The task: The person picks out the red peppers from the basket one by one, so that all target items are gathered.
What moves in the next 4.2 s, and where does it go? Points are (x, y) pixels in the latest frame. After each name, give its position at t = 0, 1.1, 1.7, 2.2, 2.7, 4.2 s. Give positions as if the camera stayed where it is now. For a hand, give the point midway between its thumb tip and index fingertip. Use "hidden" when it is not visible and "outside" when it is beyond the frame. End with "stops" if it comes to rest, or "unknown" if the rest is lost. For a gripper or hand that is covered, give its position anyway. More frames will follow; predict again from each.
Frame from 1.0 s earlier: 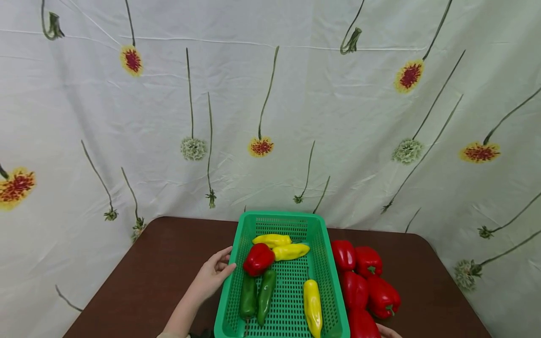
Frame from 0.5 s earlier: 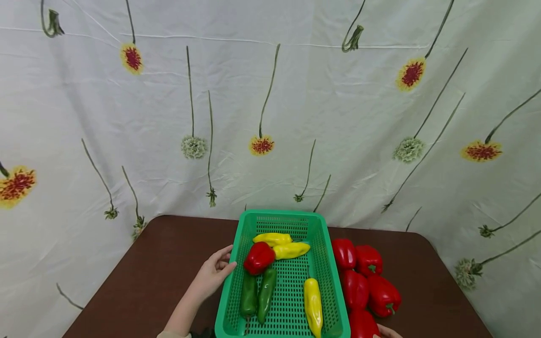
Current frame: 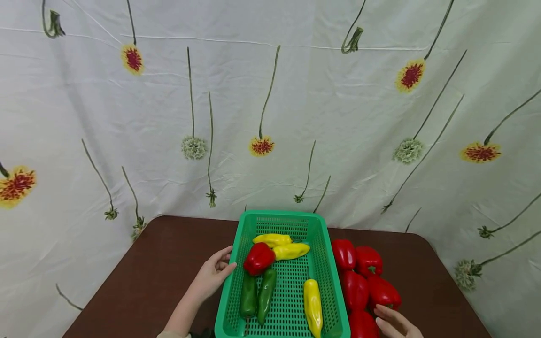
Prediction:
red bell pepper: (259, 259) (259, 259) (259, 259) (257, 259) (258, 260) (355, 262)

